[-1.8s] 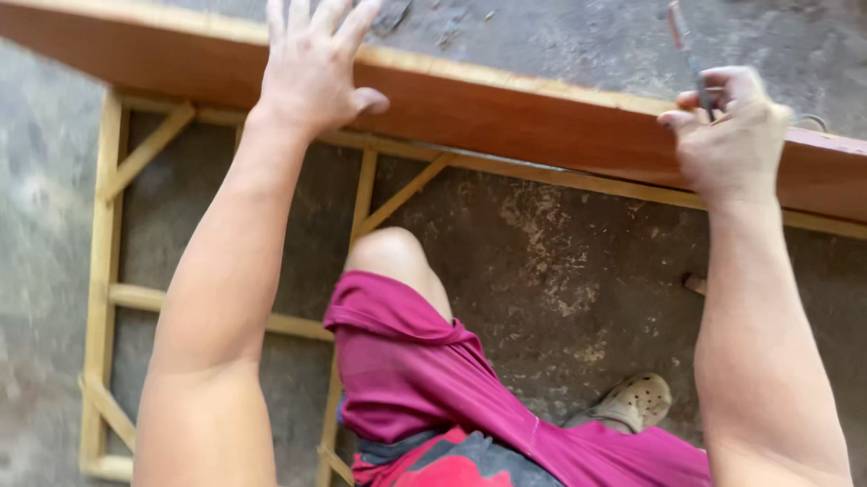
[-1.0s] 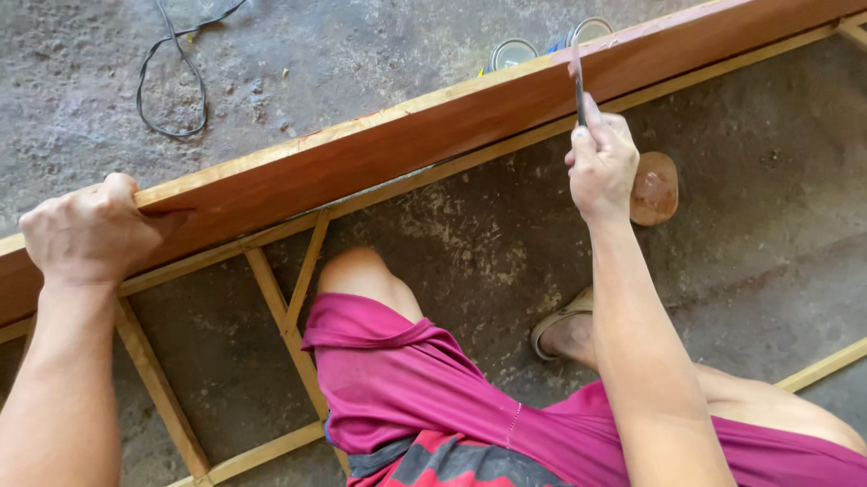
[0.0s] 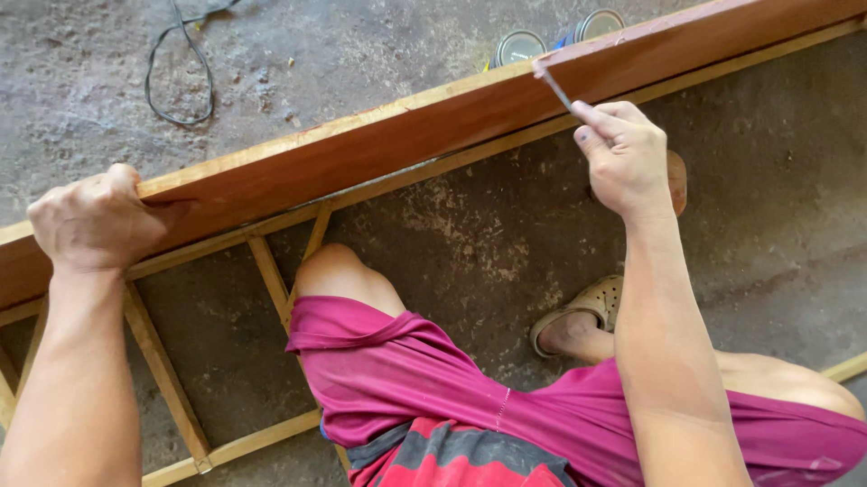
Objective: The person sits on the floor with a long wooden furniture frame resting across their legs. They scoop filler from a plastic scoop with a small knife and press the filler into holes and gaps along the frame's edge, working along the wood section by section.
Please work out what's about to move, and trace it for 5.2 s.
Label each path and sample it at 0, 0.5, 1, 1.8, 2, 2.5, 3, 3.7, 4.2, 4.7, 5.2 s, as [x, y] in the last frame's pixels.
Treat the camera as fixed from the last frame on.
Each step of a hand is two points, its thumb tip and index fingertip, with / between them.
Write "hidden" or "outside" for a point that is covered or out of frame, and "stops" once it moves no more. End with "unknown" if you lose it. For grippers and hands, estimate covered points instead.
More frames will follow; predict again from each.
small putty knife: [559, 92] [578, 73] [519, 100] [501, 112] [539, 97] [507, 106] [467, 130] [507, 102] [494, 112] [456, 117] [443, 125]
left hand: [181, 196]/[129, 207] [184, 199]/[131, 209] [172, 198]/[132, 209] [180, 193]/[133, 212] [193, 197]/[134, 213] [144, 194]/[136, 213] [167, 186]/[133, 210] [145, 187]/[135, 210] [166, 191]/[137, 206] [168, 184]/[138, 205] [179, 185]/[137, 205]
right hand: [579, 128]/[579, 101] [590, 117]/[591, 93] [537, 144]/[539, 116] [529, 152]/[526, 126] [551, 139]/[549, 113] [527, 146]/[524, 123] [493, 169]/[490, 140] [519, 139]/[519, 117] [502, 148]/[499, 122] [476, 163]/[472, 137] [471, 155]/[464, 133]

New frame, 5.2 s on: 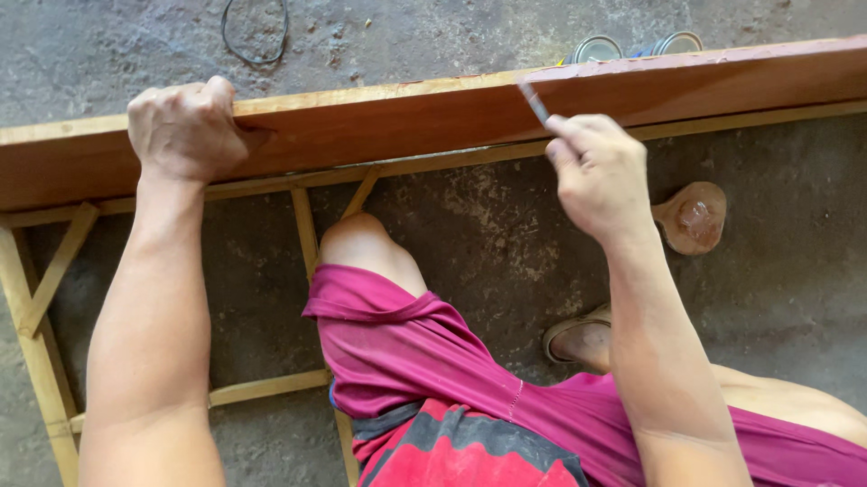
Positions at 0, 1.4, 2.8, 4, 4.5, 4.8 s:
small putty knife: [536, 106] [591, 88] [563, 88] [493, 124] [485, 107] [508, 99]
left hand: [256, 116]/[214, 126] [226, 105]/[212, 125] [281, 122]/[219, 120] [272, 113]/[227, 126] [284, 116]/[233, 112] [268, 114]/[235, 114]
right hand: [557, 141]/[556, 117] [588, 136]/[590, 108] [553, 135]/[552, 111] [517, 161]/[514, 132] [496, 161]/[496, 132] [514, 148]/[512, 121]

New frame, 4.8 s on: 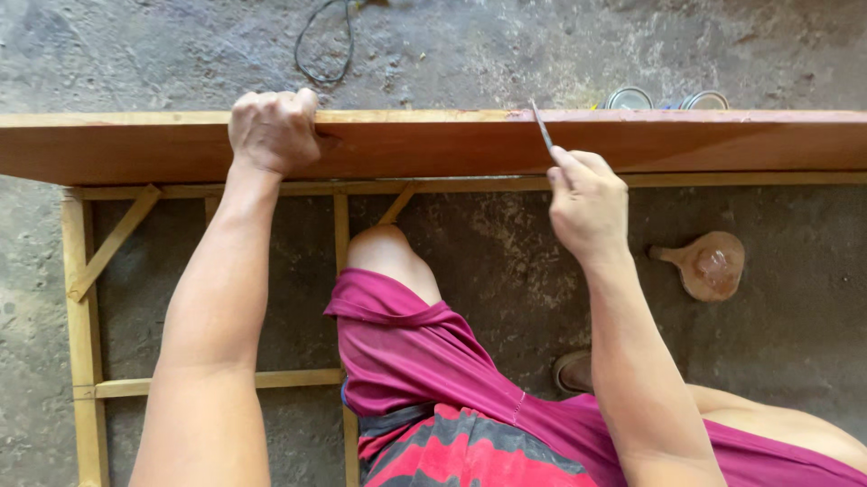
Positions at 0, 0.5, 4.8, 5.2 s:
small putty knife: [543, 131] [529, 139] [539, 142] [515, 125]
left hand: [329, 124]/[301, 121] [305, 113]/[300, 124] unknown
right hand: [544, 175]/[545, 150] [534, 181]/[537, 157] [550, 183]/[546, 158] [521, 169]/[523, 138]

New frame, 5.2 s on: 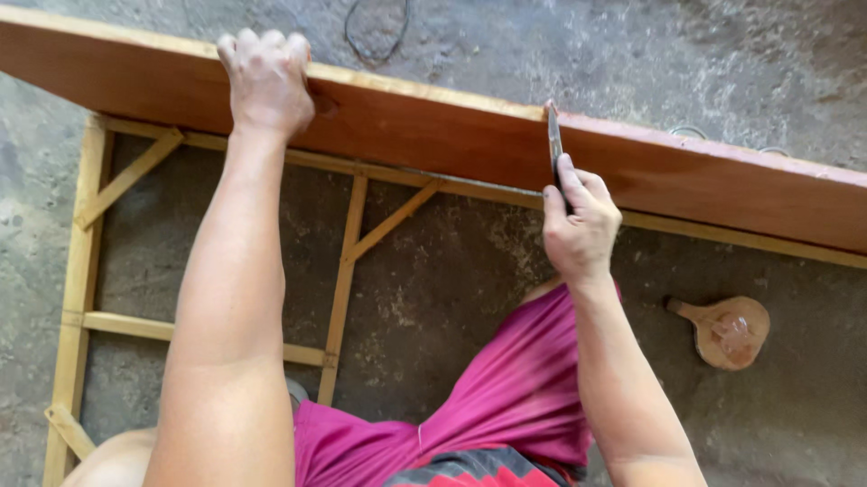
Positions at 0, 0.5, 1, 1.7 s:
small putty knife: [555, 142] [516, 159] [552, 163] [516, 165]
left hand: [284, 73]/[299, 70] [282, 87]/[298, 84] [283, 95]/[300, 93] [285, 92]/[301, 92]
right hand: [551, 190]/[561, 157] [537, 198]/[540, 170] [542, 205]/[546, 180] [510, 219]/[512, 184]

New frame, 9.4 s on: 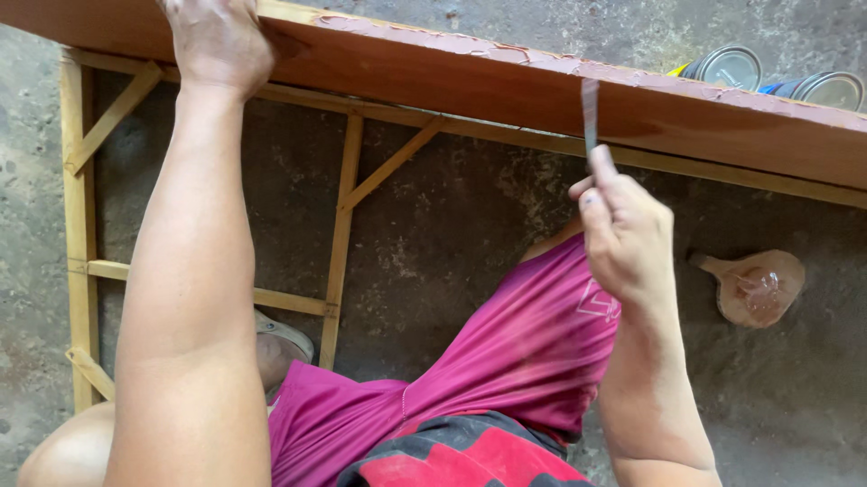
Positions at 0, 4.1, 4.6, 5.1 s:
small putty knife: [591, 119] [715, 320] [715, 313] [710, 274]
right hand: [609, 188]/[617, 144] [720, 329]/[719, 313] [725, 307]/[723, 304] [733, 239]/[718, 239]

